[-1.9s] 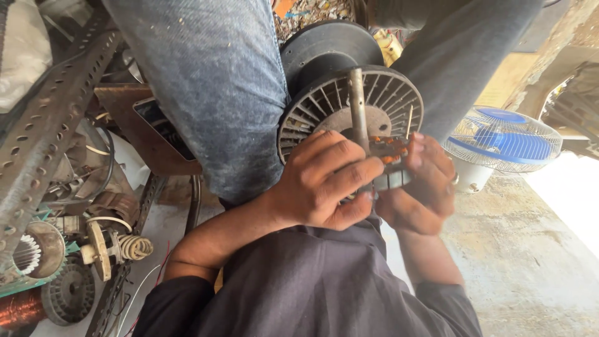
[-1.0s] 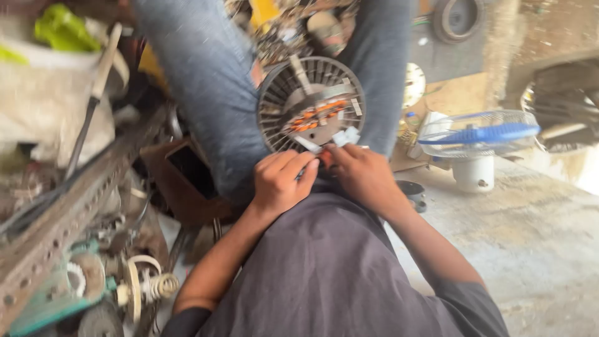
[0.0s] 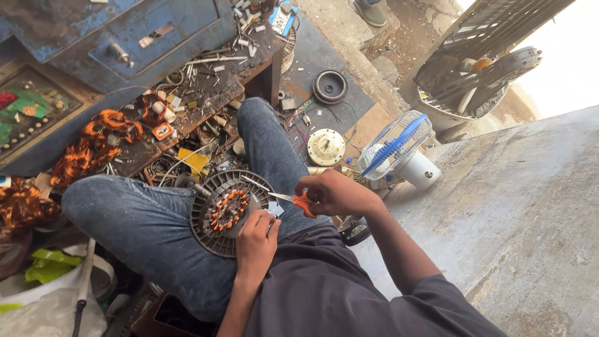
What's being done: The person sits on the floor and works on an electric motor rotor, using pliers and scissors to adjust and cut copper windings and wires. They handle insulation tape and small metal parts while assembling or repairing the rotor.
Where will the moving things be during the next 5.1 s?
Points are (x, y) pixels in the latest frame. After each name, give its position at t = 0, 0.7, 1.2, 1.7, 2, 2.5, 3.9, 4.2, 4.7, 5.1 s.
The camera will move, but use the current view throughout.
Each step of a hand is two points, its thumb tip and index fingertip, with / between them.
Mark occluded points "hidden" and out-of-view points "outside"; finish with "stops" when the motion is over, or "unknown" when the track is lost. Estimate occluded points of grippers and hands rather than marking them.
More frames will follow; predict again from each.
orange-handled scissors: (298, 200) (279, 247) (273, 252) (272, 252) (282, 231) (278, 199) (280, 244) (281, 247) (284, 249) (300, 230)
small white insulation strip: (273, 212) (261, 232) (259, 232) (254, 234) (250, 231) (250, 233) (262, 226) (265, 229) (265, 229) (260, 232)
left hand: (277, 223)/(272, 221) (257, 233)/(254, 230) (256, 234)/(255, 233) (253, 235)/(252, 235) (252, 235)/(247, 233) (247, 239)/(243, 239) (259, 231)/(254, 228) (263, 233)/(260, 231) (264, 232)/(262, 232) (261, 236)/(254, 231)
right hand: (310, 211)/(298, 195) (293, 264)/(281, 239) (288, 267)/(275, 242) (289, 262)/(283, 245) (287, 233)/(292, 222) (288, 206)/(285, 188) (298, 257)/(286, 234) (295, 258)/(284, 234) (300, 260)/(290, 238) (300, 230)/(299, 213)

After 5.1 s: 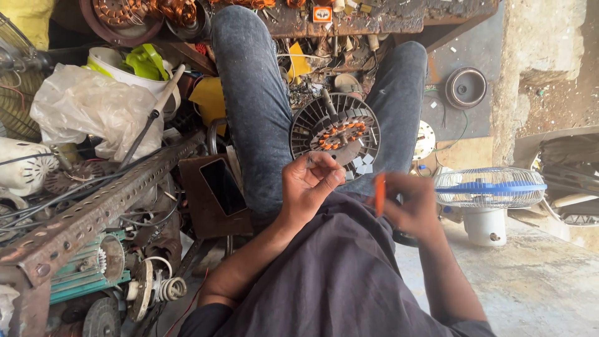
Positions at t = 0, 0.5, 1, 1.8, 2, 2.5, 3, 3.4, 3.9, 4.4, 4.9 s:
orange-handled scissors: (379, 190) (371, 162) (364, 162) stops
small white insulation strip: (341, 168) (335, 175) (354, 188) (358, 190) (358, 191) (355, 189) (361, 196) (367, 199) (361, 195) (365, 202) (368, 217)
left hand: (339, 172)/(336, 163) (330, 175)/(330, 174) (349, 187)/(340, 181) (354, 191)/(343, 189) (352, 188)/(349, 183) (354, 188)/(352, 189) (361, 198)/(359, 193) (366, 200)/(363, 193) (364, 199)/(356, 194) (365, 203)/(359, 203) (368, 214)/(363, 210)
right hand: (369, 192)/(378, 178) (369, 176)/(370, 173) (362, 187)/(358, 183) (357, 200)/(360, 189) (356, 195)/(360, 188) (357, 193)/(360, 186) (363, 198)/(365, 193) (367, 205)/(369, 196) (363, 195)/(364, 192) (369, 205)/(367, 200) (369, 220)/(369, 214)

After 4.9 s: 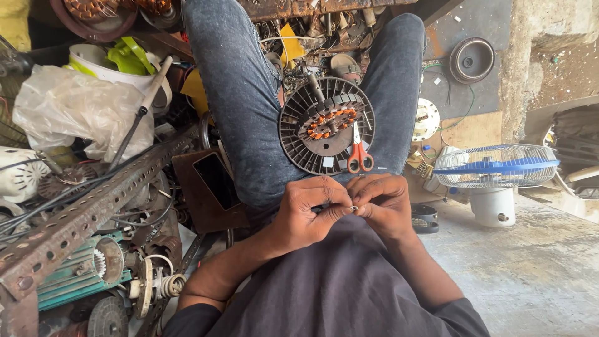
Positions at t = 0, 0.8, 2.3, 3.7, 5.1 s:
motor rotor with copper windings and shaft: (330, 119) (330, 119) (308, 113) (312, 116) (309, 132)
small white insulation strip: (355, 208) (346, 196) (345, 135) (342, 131) (352, 157)
left hand: (353, 204)/(348, 201) (347, 197)/(341, 192) (323, 134)/(311, 121) (316, 138)/(315, 124) (307, 139)/(303, 111)
right hand: (356, 210)/(357, 203) (348, 194)/(347, 193) (345, 132)/(350, 130) (344, 131)/(349, 123) (336, 155)/(340, 147)

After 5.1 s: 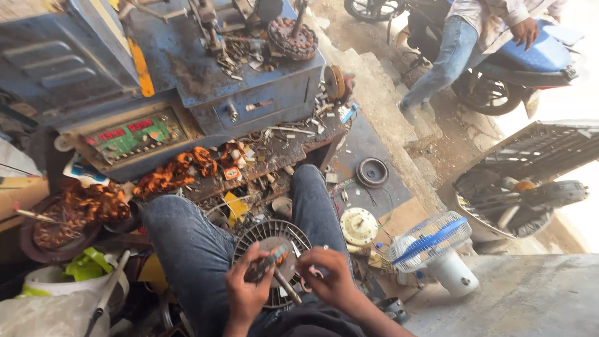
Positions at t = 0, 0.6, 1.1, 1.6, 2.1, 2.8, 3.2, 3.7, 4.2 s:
motor rotor with copper windings and shaft: (270, 261) (277, 241) (277, 234) (278, 234) (276, 233) (278, 229) stops
small white insulation strip: (314, 271) (297, 242) (293, 236) (289, 238) (291, 231) (291, 233) (287, 236) stops
left hand: (271, 265)/(260, 243) (279, 249)/(274, 232) (278, 241)/(275, 229) (278, 243)/(274, 231) (277, 242)/(272, 230) (288, 238)/(277, 219) (286, 239)/(277, 219) (286, 243)/(276, 220) (273, 236)/(271, 220)
right hand: (300, 273)/(300, 265) (303, 244)/(302, 242) (296, 237)/(293, 236) (295, 240)/(289, 236) (294, 230)/(294, 230) (295, 230)/(295, 228) (292, 235)/(290, 231) stops

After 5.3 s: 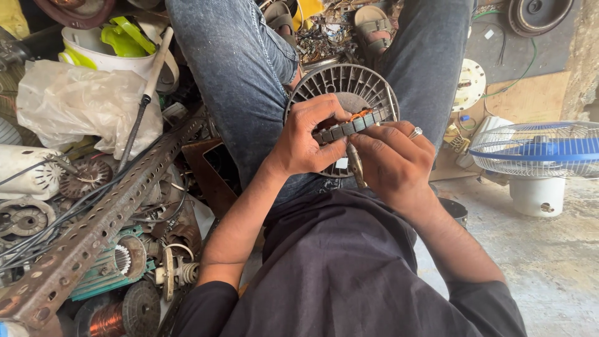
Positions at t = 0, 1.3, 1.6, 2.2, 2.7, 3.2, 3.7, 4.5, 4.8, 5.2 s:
motor rotor with copper windings and shaft: (346, 126) (348, 158) (348, 154) (349, 154) (347, 140) (351, 133) (335, 149) (349, 147) (341, 150) (340, 142)
metal T-handle socket wrench: hidden outside outside outside outside (501, 49) outside hidden hidden hidden
left hand: (345, 137)/(344, 121) (352, 162)/(345, 148) (351, 165)/(344, 148) (353, 163)/(349, 147) (348, 153)/(343, 136) (343, 149)/(339, 129) (320, 166)/(320, 139) (325, 159)/(322, 136) (331, 156)/(326, 133) (333, 151)/(327, 129)
right hand: (361, 140)/(355, 136) outside outside outside outside (486, 58)/(492, 57) outside/(436, 9) outside outside (445, 53)/(449, 39)

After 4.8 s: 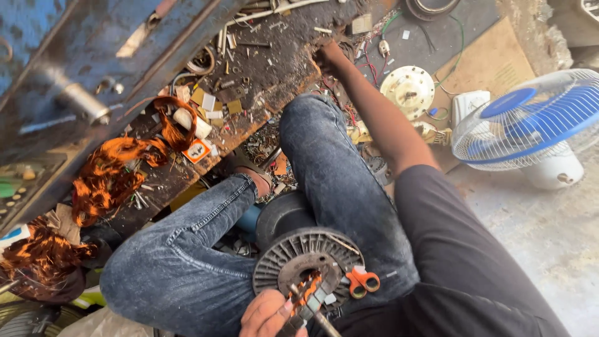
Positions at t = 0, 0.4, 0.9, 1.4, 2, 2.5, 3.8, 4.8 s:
motor rotor with copper windings and shaft: (303, 302) (297, 305) (302, 316) (305, 310) (308, 299) (302, 308) (291, 297) (298, 311)
left hand: (298, 317)/(283, 296) (294, 319)/(280, 298) (302, 313)/(289, 297) (304, 306)/(290, 289) (307, 298)/(296, 283) (303, 306)/(291, 290) (303, 325)/(290, 304) (300, 326)/(288, 314)
right hand: (308, 52)/(305, 61) (347, 133)/(343, 119) (306, 329)/(297, 317) (311, 318)/(303, 307) (313, 312)/(308, 300) (308, 314)/(303, 299) (310, 305)/(315, 292) (307, 301)/(312, 311)

